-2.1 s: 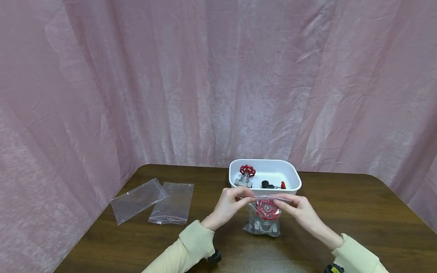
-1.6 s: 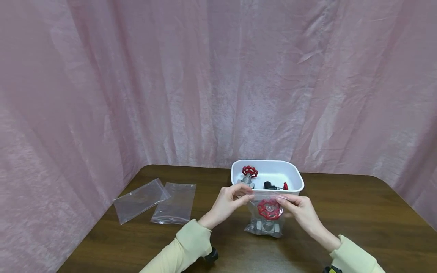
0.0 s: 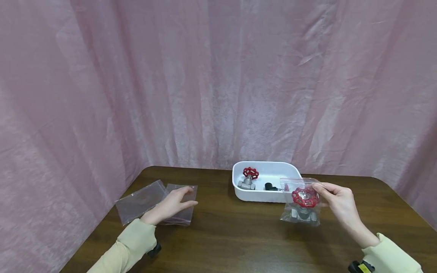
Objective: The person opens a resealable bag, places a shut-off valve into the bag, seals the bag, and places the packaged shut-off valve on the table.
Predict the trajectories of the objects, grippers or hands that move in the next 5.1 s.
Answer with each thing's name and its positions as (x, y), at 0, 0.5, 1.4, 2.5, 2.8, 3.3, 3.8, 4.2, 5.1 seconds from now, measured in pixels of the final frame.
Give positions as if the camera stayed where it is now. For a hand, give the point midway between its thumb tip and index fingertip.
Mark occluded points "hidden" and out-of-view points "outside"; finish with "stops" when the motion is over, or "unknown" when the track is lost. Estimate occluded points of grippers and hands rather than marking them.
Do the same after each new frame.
clear bag with large red-handled valve: (301, 202) (322, 202) (342, 213) (346, 222) (345, 222) (343, 221) (341, 221) (339, 221) (338, 224)
clear resealable bag: (178, 206) (178, 206) (179, 204) (179, 197) (179, 194) (183, 186) (190, 179) (197, 178) (201, 178)
left hand: (194, 195) (184, 207) (186, 211) (188, 205) (186, 200) (187, 184) (191, 175) (196, 172) (199, 172)
right hand: (309, 185) (331, 182) (344, 190) (344, 199) (343, 199) (339, 199) (337, 198) (335, 200) (333, 204)

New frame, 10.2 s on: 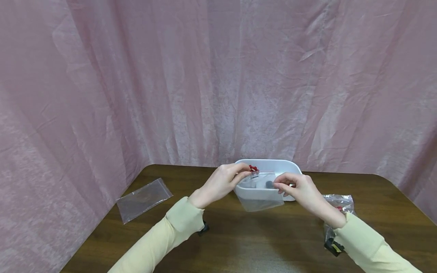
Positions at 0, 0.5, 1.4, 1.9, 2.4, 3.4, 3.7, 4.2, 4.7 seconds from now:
clear resealable bag: (259, 192) (261, 191) (262, 196) (262, 200) (264, 194) (264, 200) (265, 202) (264, 206) (263, 209)
left hand: (248, 174) (248, 179) (249, 181) (253, 184) (255, 189) (261, 197) (256, 190) (255, 196) (249, 197)
right hand: (272, 185) (275, 184) (279, 175) (267, 179) (269, 177) (271, 177) (271, 178) (269, 182) (266, 175)

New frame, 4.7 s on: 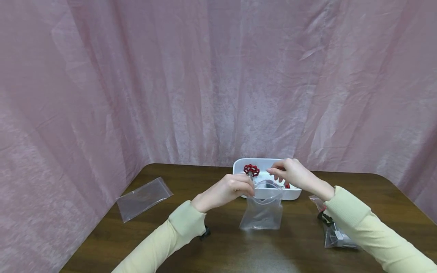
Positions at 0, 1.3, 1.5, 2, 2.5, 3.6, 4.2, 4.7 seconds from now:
right hand: (266, 174) (252, 163) (253, 164) (247, 169) (251, 171) (244, 170) (249, 166) unknown

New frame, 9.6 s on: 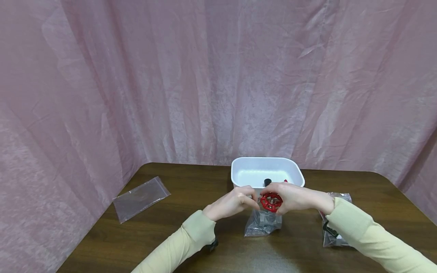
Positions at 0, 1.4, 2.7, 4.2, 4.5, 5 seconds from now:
clear resealable bag: (263, 218) (266, 219) (269, 213) (267, 210) stops
left hand: (256, 207) (259, 206) (258, 198) (254, 190) (253, 191) (251, 191)
right hand: (266, 204) (282, 213) (286, 199) (283, 195) stops

